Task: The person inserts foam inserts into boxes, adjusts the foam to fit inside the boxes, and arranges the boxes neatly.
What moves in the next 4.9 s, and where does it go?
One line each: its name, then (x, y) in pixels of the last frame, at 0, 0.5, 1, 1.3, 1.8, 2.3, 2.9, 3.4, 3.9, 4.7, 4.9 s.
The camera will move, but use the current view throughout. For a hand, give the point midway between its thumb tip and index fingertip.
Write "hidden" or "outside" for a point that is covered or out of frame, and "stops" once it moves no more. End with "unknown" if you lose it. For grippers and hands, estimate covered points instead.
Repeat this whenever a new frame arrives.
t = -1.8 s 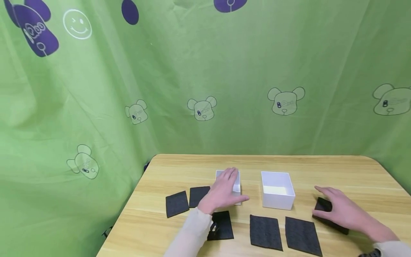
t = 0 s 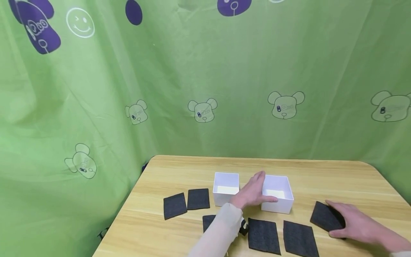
black square foam insert: (328, 218) (328, 218) (328, 218) (328, 216) (323, 206) (322, 194) (306, 185) (292, 182) (285, 183) (282, 187) (282, 187)
right hand: (335, 216) (336, 218) (335, 217) (334, 214) (330, 203) (329, 192) (314, 184) (300, 180) (292, 181) (289, 186) (289, 186)

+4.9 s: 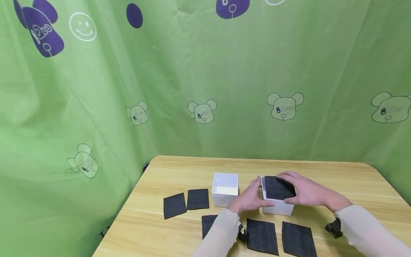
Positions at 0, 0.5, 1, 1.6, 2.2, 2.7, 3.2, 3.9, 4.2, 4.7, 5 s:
right hand: (288, 187) (287, 188) (287, 190) (287, 188) (288, 188) (289, 187) (291, 188) (287, 188) (283, 186) (277, 185) unknown

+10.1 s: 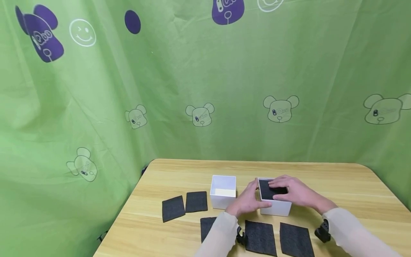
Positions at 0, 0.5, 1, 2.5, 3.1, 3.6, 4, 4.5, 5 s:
black square foam insert: (296, 241) (296, 241) (296, 241) (296, 241) (296, 241) (296, 243) (297, 241) (297, 237) (299, 231)
right hand: (279, 190) (284, 191) (285, 191) (306, 222) (304, 239) (301, 240) (302, 238) (303, 234) (303, 228)

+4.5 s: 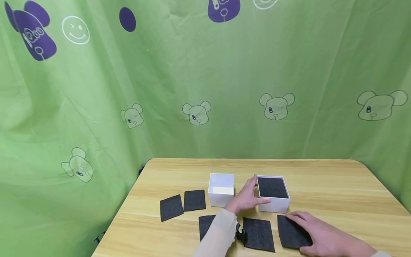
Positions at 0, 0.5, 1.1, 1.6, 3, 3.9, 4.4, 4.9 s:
black square foam insert: (295, 232) (296, 226) (297, 202) (289, 188) (275, 185) stops
right hand: (300, 229) (301, 223) (303, 199) (295, 187) (282, 184) stops

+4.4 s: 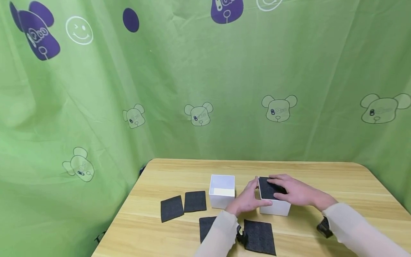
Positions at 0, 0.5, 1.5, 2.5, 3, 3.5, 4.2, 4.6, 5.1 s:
right hand: (279, 186) (281, 187) (289, 188) (278, 187) (274, 187) (273, 188) unknown

